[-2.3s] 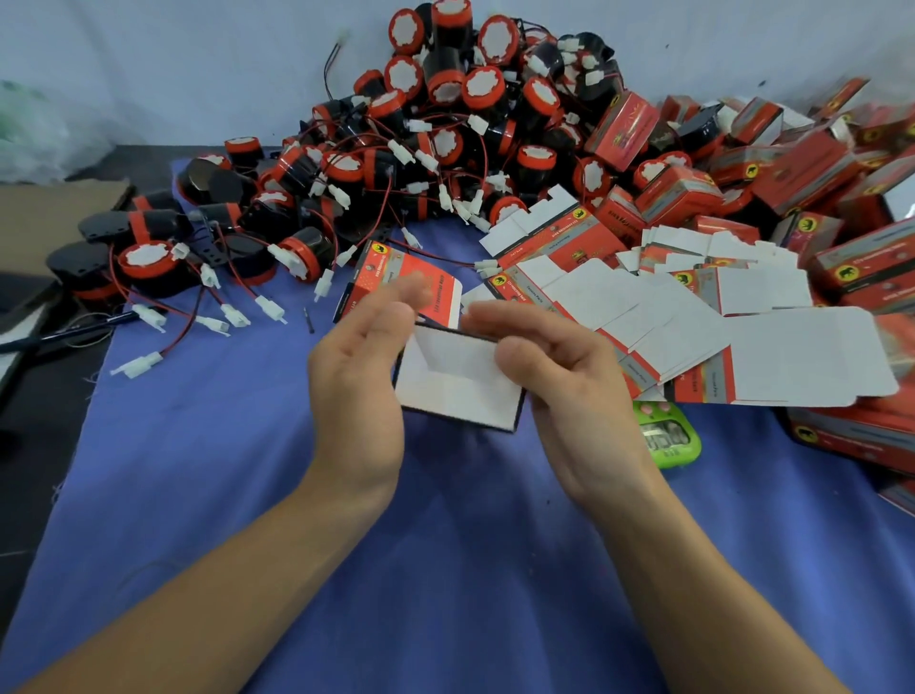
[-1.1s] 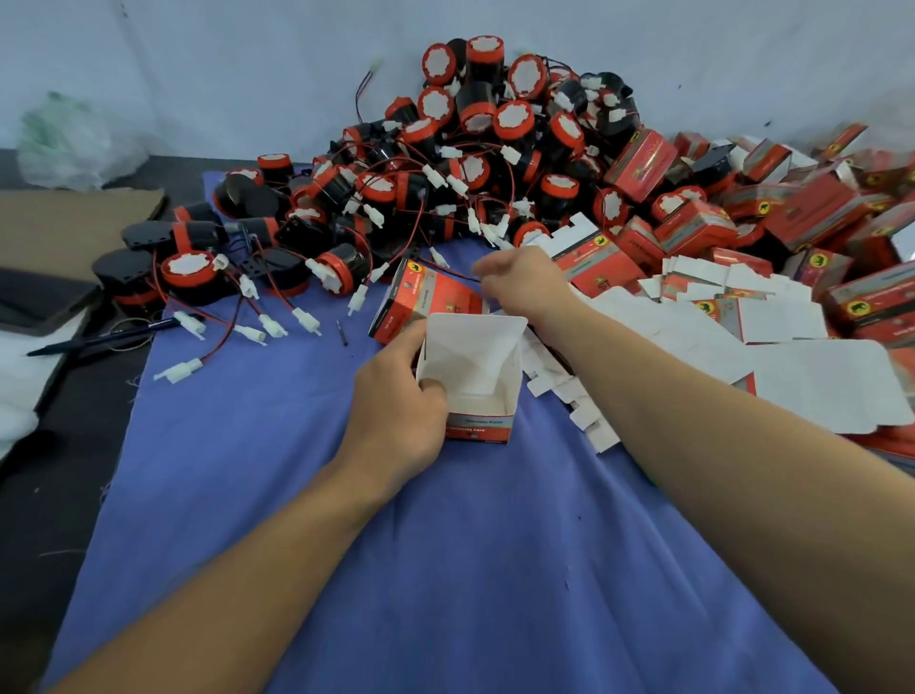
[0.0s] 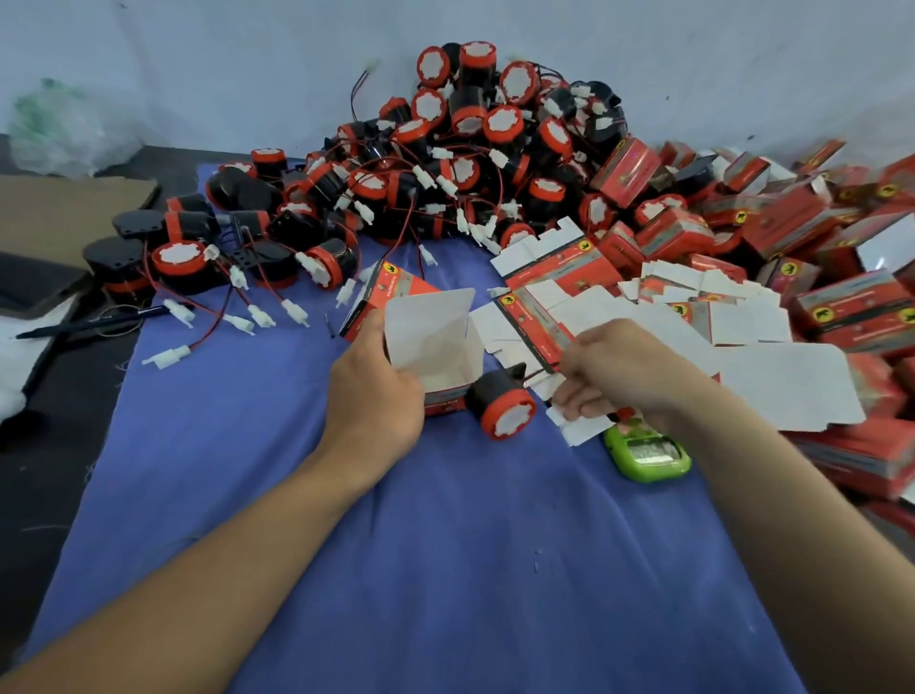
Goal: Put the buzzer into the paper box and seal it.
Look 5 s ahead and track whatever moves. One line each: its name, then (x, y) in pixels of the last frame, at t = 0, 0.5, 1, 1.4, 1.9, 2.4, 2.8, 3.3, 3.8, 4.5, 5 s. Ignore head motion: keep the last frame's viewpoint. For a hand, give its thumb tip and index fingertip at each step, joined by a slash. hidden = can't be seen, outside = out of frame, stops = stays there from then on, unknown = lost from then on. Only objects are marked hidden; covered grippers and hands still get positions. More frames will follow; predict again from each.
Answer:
red paper box with white inside: (433, 358) (431, 353) (451, 386) (436, 362) (460, 357) (455, 343) (469, 361) (457, 371) (460, 374) stops
black and red wired buzzer: (500, 405) (494, 402) (467, 319) (459, 352) (456, 359) (457, 365) (459, 371) (452, 378) stops
left hand: (389, 372)/(400, 311) (386, 369)/(398, 312) (425, 356)/(437, 341) (434, 350)/(449, 355) (436, 377)/(466, 352) (438, 354)/(461, 354) (464, 358)/(452, 334) (459, 368)/(453, 353) (445, 367)/(443, 358) (448, 364)/(447, 355) (495, 387)/(460, 349)
right hand: (569, 367)/(564, 381) (492, 431)/(477, 367) (428, 324)/(458, 305) (442, 366)/(453, 314) (453, 391)/(468, 371) (460, 377)/(460, 379) (546, 395)/(548, 358) (517, 364)/(503, 401) (501, 379)/(494, 393) (502, 346)/(475, 354) (508, 366)/(491, 362)

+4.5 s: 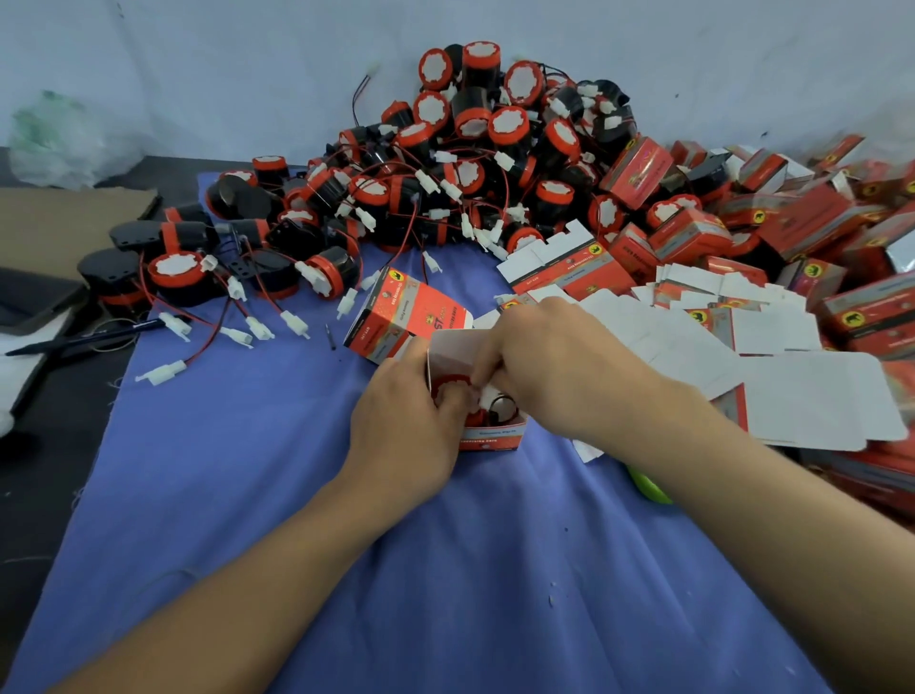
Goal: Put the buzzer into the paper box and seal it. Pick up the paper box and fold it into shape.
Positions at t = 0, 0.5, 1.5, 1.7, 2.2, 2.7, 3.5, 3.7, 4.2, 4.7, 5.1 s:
red paper box with white inside: (475, 396) (470, 391) (475, 393) (476, 398) (472, 423) (479, 424) (473, 422) (479, 422) (493, 426) hidden hidden
red paper box with white inside: hidden hidden (558, 338) (558, 338) (558, 338) (558, 338) (558, 338) (558, 338) (558, 338) (558, 338) (534, 352)
left hand: (454, 379)/(452, 369) (504, 404)/(467, 362) (473, 395)/(476, 346) (461, 378)/(479, 356) (428, 407)/(479, 391) (469, 405)/(487, 386) (461, 398)/(482, 365) (479, 408)/(488, 371) (450, 365)/(476, 361) (460, 399)/(481, 407) (455, 402)/(485, 400)
right hand: (511, 359)/(482, 367) (517, 380)/(500, 375) (507, 379)/(522, 415) (505, 394)/(499, 363) (512, 422)/(479, 398) (503, 410)/(477, 396) (492, 416)/(509, 416) (472, 457)/(510, 419) (499, 465)/(549, 426) (545, 346)/(573, 287) (538, 382)/(531, 383)

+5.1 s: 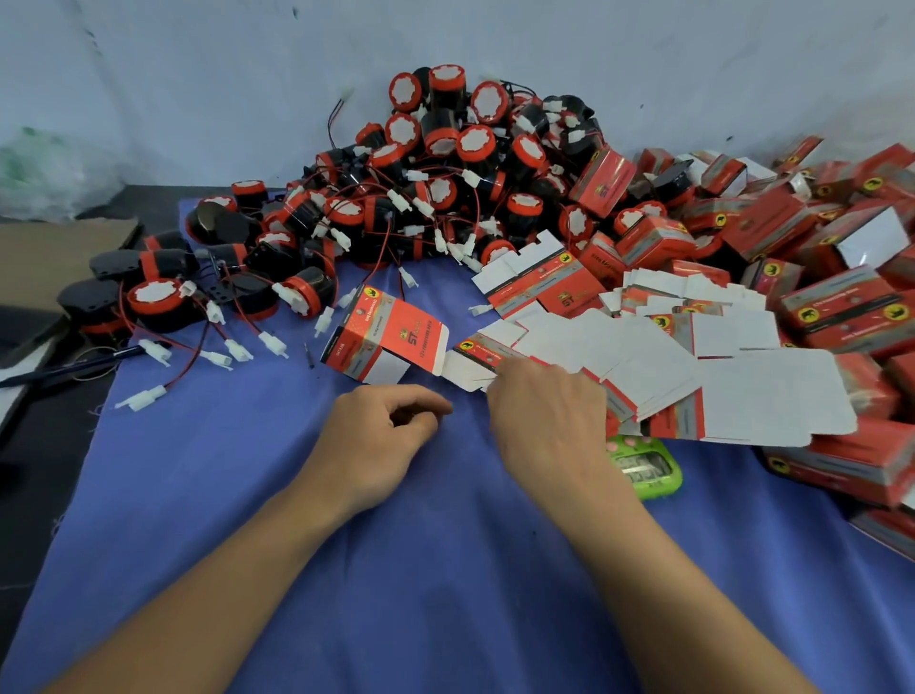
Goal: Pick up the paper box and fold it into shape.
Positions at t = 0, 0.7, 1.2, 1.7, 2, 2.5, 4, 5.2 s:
red paper box with white inside: (503, 361) (441, 389) (428, 381) (415, 370) (405, 388) (439, 370) (443, 398) (445, 424)
left hand: (431, 413)/(458, 409) (424, 384)/(422, 402) (386, 347)/(398, 362) (358, 333)/(367, 355) (363, 336)/(385, 326) (463, 391)/(408, 303) (444, 400)/(454, 355) (426, 399)/(454, 377)
right hand: (510, 389)/(503, 390) (468, 356)/(479, 355) (471, 389)/(464, 353) (497, 364)/(470, 319) (475, 390)/(431, 387) (500, 367)/(488, 325) (465, 396)/(447, 356) (469, 396)/(457, 382)

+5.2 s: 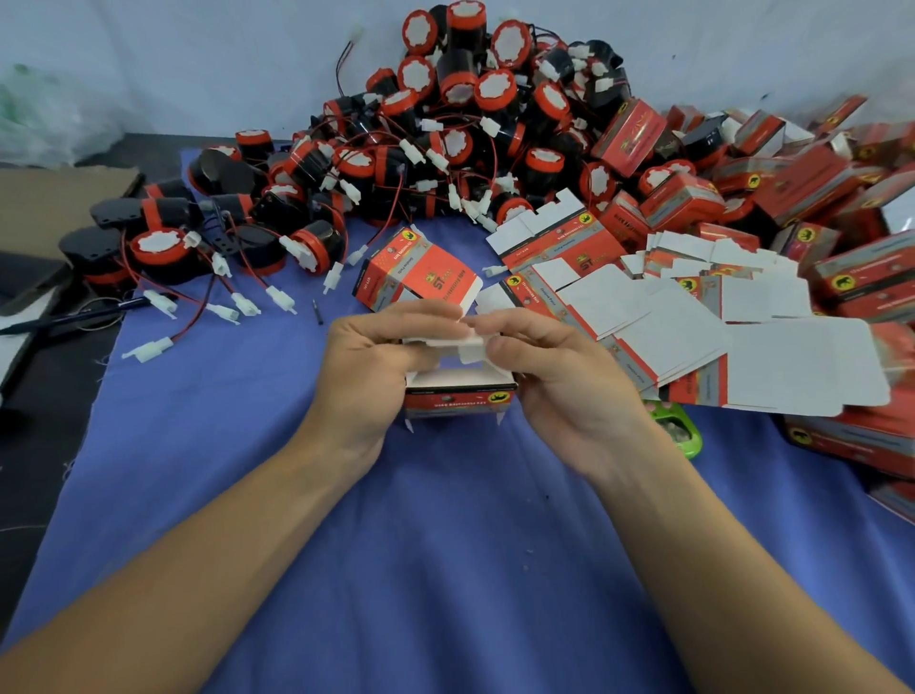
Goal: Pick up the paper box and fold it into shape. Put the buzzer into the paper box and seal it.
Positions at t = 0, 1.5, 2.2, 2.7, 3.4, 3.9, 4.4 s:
red paper box with white inside: (459, 379) (436, 333) (438, 345) (440, 343) (424, 335) (430, 345) (442, 349)
black and red wired buzzer: (512, 210) (512, 210) (509, 210) (525, 145) (499, 361) (490, 297) (424, 329)
left hand: (438, 356)/(469, 331) (417, 313)/(426, 284) (403, 335)/(401, 307) (410, 334)/(406, 308) (388, 302)/(393, 337) (404, 307)/(403, 344) (430, 302)/(446, 308)
right hand: (483, 354)/(472, 337) (467, 407)/(430, 339) (509, 220)/(515, 221) (506, 167)/(537, 147) (534, 379)/(464, 341) (465, 334)/(506, 252) (443, 358)/(479, 349)

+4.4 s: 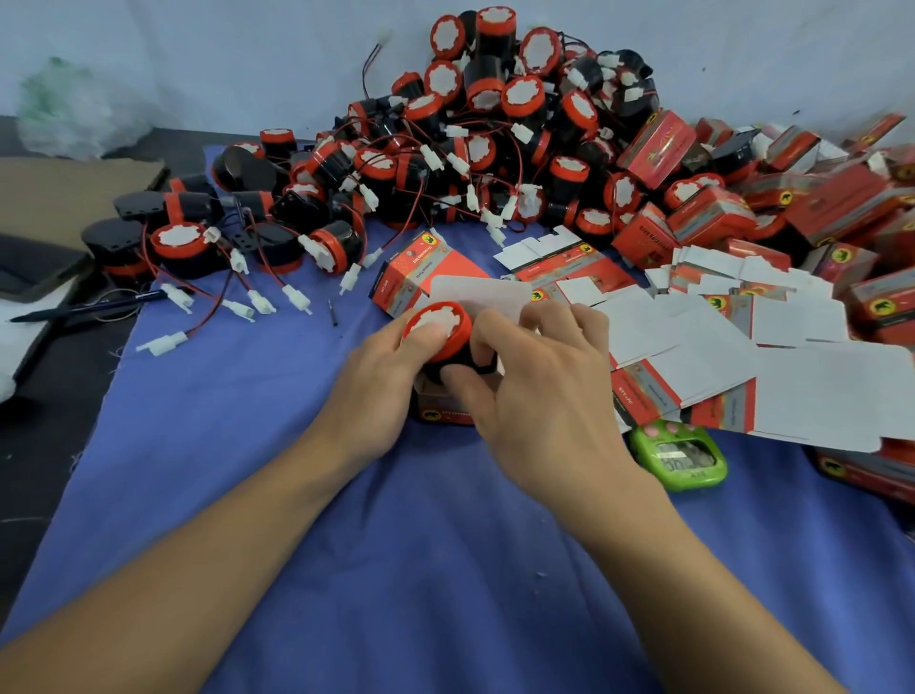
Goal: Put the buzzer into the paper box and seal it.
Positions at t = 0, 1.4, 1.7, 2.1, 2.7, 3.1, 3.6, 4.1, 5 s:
red paper box with white inside: (457, 358) (466, 373) (446, 340) (468, 356) (447, 352) (447, 348) (457, 364) (466, 357) (475, 363)
black and red wired buzzer: (440, 336) (530, 344) (580, 352) (569, 374) (554, 406) (532, 417) (493, 351) (462, 378) (463, 376)
left hand: (449, 309)/(464, 315) (445, 327)/(448, 347) (443, 315)/(408, 311) (455, 324)/(433, 337) (409, 307)/(406, 333) (415, 310)/(405, 351) (435, 316)/(447, 352) (463, 364)/(459, 309) (456, 362)/(466, 327)
right hand: (458, 367)/(497, 360) (585, 325)/(584, 318) (600, 313)/(589, 309) (488, 350)/(535, 366) (547, 423)/(551, 382) (517, 461)/(504, 374) (477, 388)/(500, 333) (497, 408)/(463, 383) (525, 380)/(522, 394)

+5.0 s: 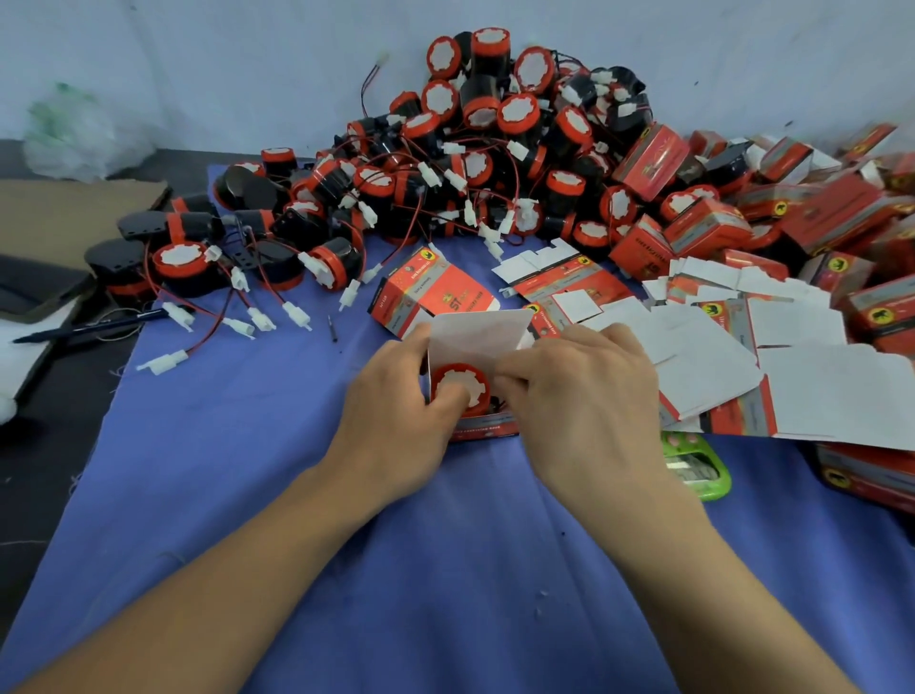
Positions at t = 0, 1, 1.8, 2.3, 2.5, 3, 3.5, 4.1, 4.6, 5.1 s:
left hand: (456, 376)/(466, 340) (459, 377)/(463, 339) (460, 377)/(471, 338) (462, 382)/(474, 349) (462, 381)/(476, 347) (471, 384)/(473, 360) (471, 391)/(469, 377) (478, 385)/(478, 361) (484, 382)/(495, 339) (487, 380)/(486, 336)
right hand: (525, 393)/(522, 407) (545, 416)/(472, 408) (520, 418)/(490, 413) (501, 351)/(496, 362) (520, 339)/(501, 362) (509, 373)/(519, 384) (507, 386)/(501, 373) (527, 373)/(511, 392) (539, 376)/(510, 394) (528, 385)/(485, 391)

